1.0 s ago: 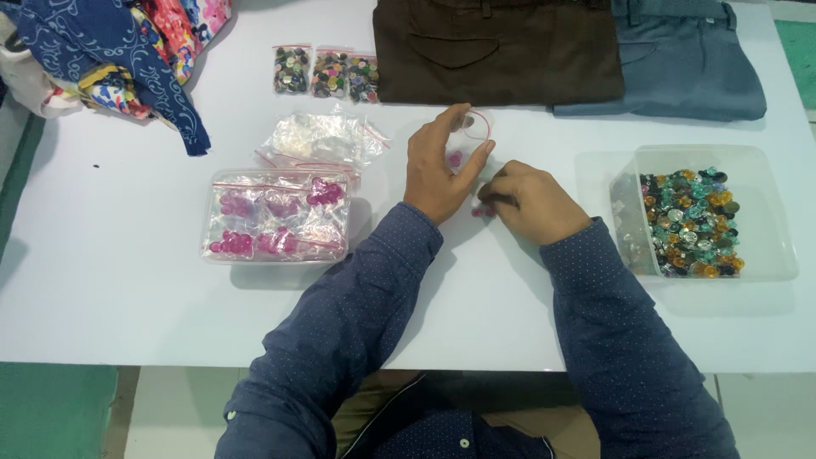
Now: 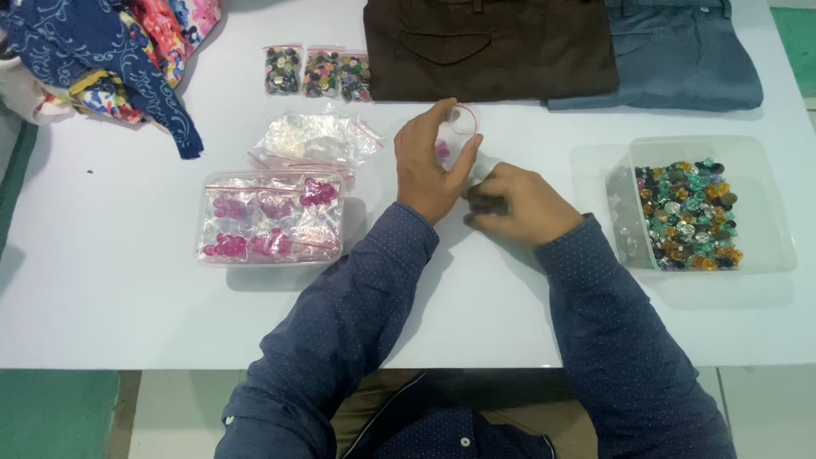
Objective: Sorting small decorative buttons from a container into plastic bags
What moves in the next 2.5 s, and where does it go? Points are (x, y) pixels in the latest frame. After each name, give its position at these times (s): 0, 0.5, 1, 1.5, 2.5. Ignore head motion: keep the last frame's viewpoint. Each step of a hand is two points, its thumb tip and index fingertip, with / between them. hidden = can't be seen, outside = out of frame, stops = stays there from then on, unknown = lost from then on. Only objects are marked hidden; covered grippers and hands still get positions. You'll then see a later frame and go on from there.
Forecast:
small clear zip bag with pink buttons: (451, 136) (468, 142) (477, 153) (493, 153) (483, 184)
pinch of pink buttons: (474, 215) (516, 142) hidden hidden hidden
left hand: (478, 138)/(452, 102) (495, 150)/(470, 108) (505, 163)/(486, 118) (503, 170)/(495, 119) (475, 151)/(476, 154)
right hand: (471, 219)/(471, 201) (515, 149)/(514, 134) (506, 139)/(515, 123) (509, 148)/(504, 139) (481, 159)/(477, 155)

